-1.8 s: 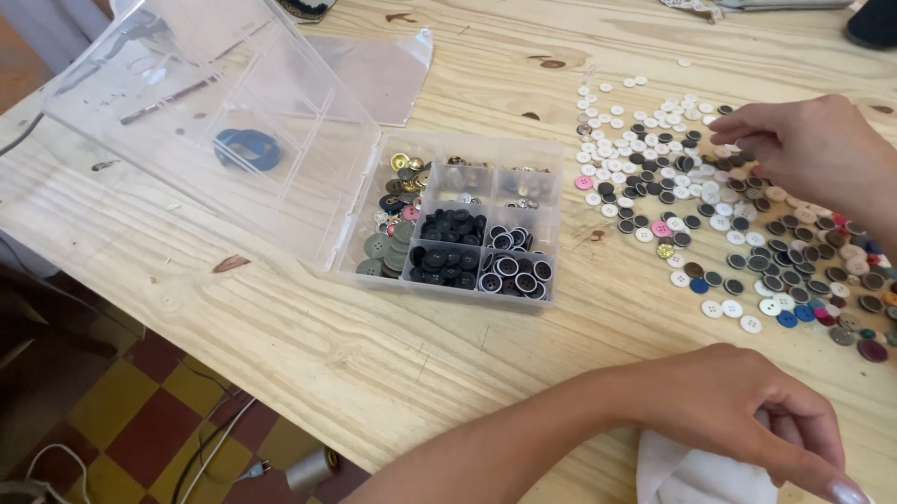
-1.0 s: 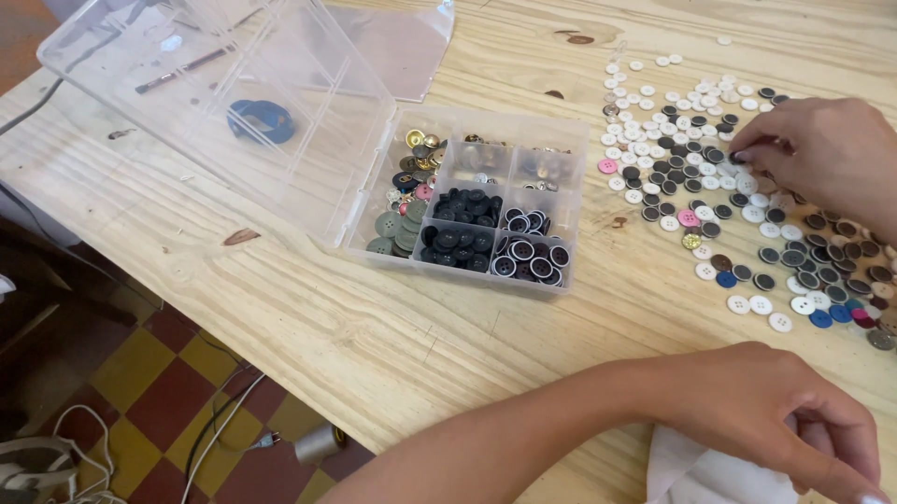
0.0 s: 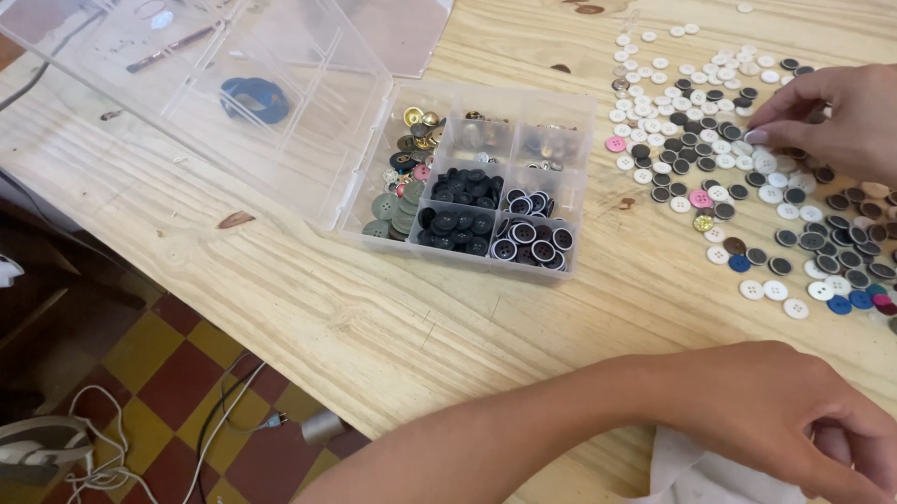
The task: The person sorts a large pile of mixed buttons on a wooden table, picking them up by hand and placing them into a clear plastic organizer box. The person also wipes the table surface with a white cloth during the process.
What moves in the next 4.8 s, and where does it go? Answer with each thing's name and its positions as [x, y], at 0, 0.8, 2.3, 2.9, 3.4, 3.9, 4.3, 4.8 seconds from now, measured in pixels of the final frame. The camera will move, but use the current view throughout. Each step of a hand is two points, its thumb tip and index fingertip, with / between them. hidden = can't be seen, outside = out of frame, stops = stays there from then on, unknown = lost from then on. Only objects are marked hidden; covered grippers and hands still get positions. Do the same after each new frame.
black button with grey centre: [743, 147] [591, 264] stops
cream four-hole button: hidden hidden [707, 165] [707, 165] [694, 171] [629, 272] stops
small white button: [643, 175] [643, 175] [643, 175] [643, 175] [643, 175] [643, 175] [634, 186] [625, 195]
left hand: [884, 503]/outside [867, 496]/[856, 493] outside [832, 496]/outside [830, 499]/outside [827, 491]/outside [832, 486]/[831, 492] [804, 477]/[788, 452]
right hand: [749, 134]/[756, 127] [670, 160]/[634, 141] [749, 173]/[746, 165] [701, 163]/[681, 158] [701, 167]/[689, 170] [708, 162]/[689, 169] [618, 189]/[581, 154] [650, 182]/[632, 178]

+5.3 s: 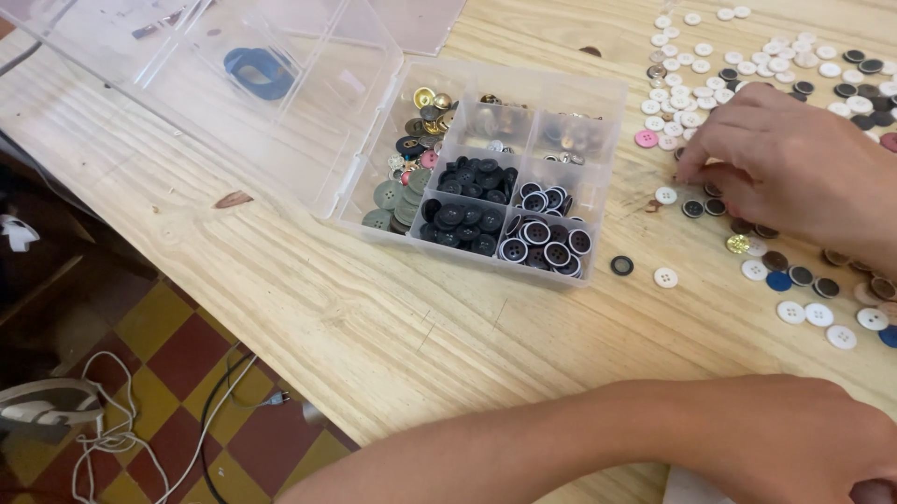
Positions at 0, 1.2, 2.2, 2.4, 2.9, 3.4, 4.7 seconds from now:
left hand: outside/[829, 503] outside outside outside outside outside outside
right hand: [706, 171]/[692, 175] [740, 150]/[706, 128] [765, 159]/[724, 154] [773, 154]/[718, 151] [764, 162]/[720, 167] [759, 147]/[731, 157] [721, 125]/[700, 121]

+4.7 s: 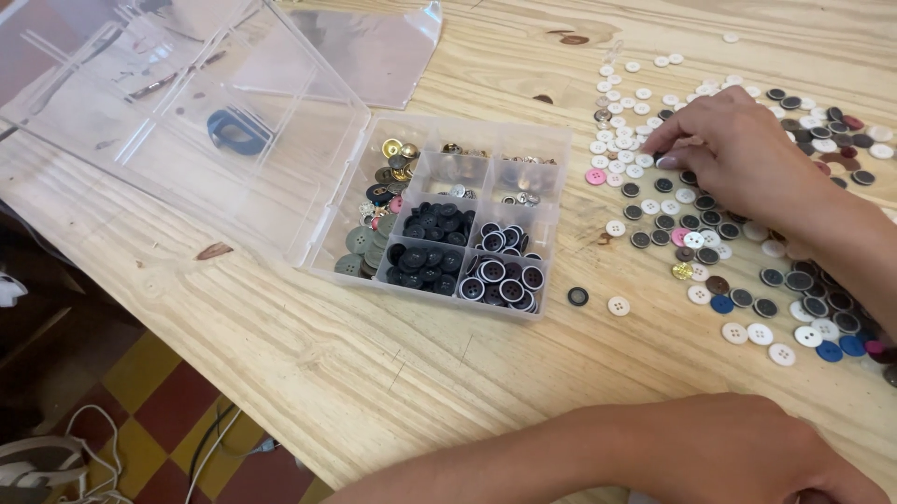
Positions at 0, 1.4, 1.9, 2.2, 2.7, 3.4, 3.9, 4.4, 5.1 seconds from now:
right hand: [669, 155]/[651, 153] [771, 143]/[694, 103] [696, 140]/[679, 121] [696, 140]/[676, 120] [703, 130]/[686, 104] outside/[809, 83] [747, 140]/[737, 121] [707, 140]/[709, 113] [847, 95]/[806, 101]

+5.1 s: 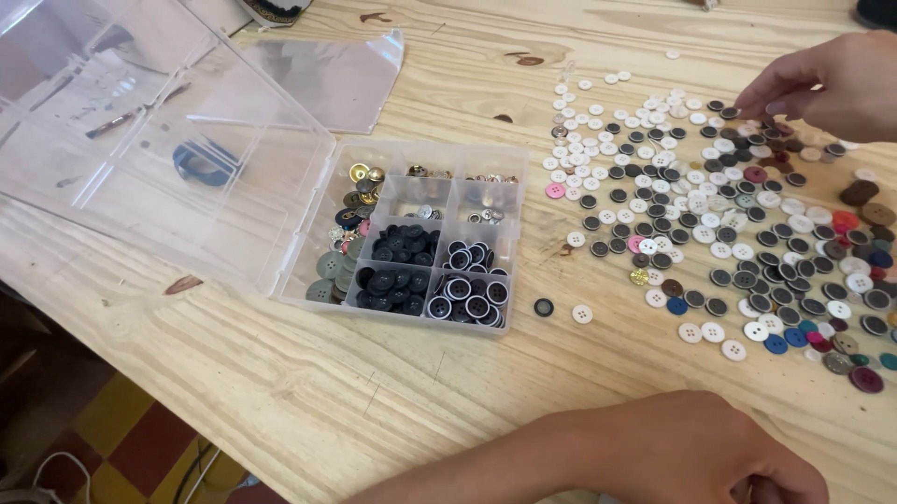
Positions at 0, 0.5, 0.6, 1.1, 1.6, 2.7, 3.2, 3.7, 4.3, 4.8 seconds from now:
right hand: [776, 102]/[742, 108] [736, 131]/[724, 120] [737, 133]/[724, 122] [692, 141]/[685, 128] [762, 94]/[757, 90] [750, 152]/[737, 143] [740, 154]/[722, 148] [753, 151]/[727, 154] [737, 150]/[733, 149] [746, 135]/[744, 132]

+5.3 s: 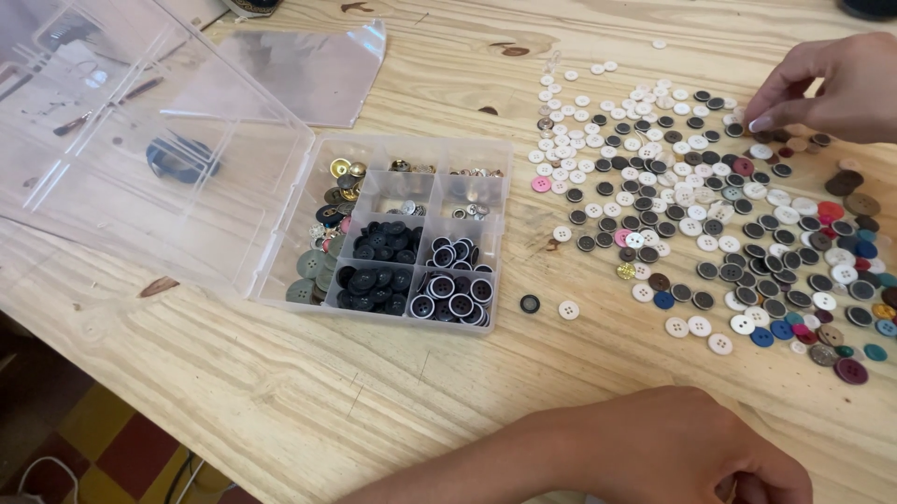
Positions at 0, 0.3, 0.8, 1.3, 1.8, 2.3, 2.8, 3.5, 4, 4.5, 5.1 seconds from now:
right hand: [753, 124]/[750, 119] [749, 130]/[733, 122] [708, 159]/[716, 153] [703, 178]/[715, 165] [730, 150]/[721, 149] [744, 171]/[753, 159] [734, 175]/[739, 162] [785, 105]/[794, 101] [773, 135]/[777, 129] [768, 148]/[780, 139] [733, 115]/[728, 111]

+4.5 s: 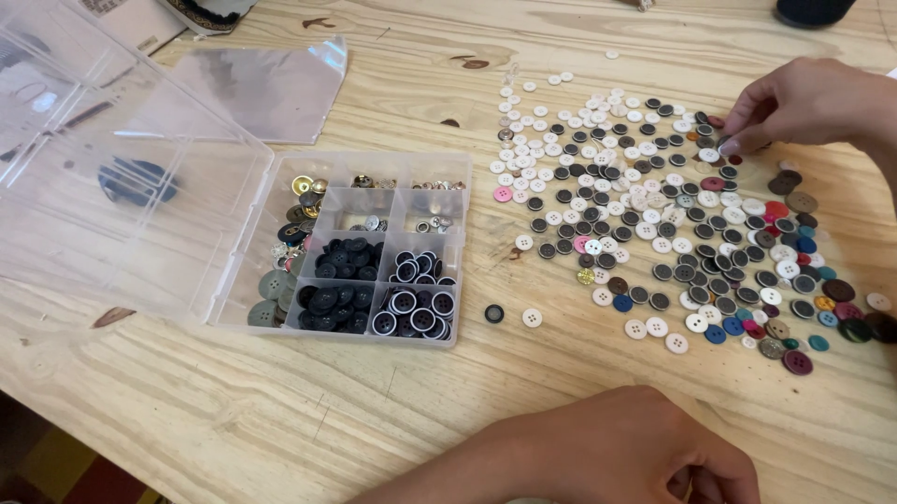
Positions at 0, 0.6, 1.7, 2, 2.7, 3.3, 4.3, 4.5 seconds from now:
right hand: [724, 153]/[734, 143] [688, 122]/[684, 119] [804, 138]/[773, 84] [747, 121]/[729, 83] [729, 133]/[719, 111] [867, 145]/[862, 102] [884, 166]/[830, 153] [818, 187]/[760, 158]

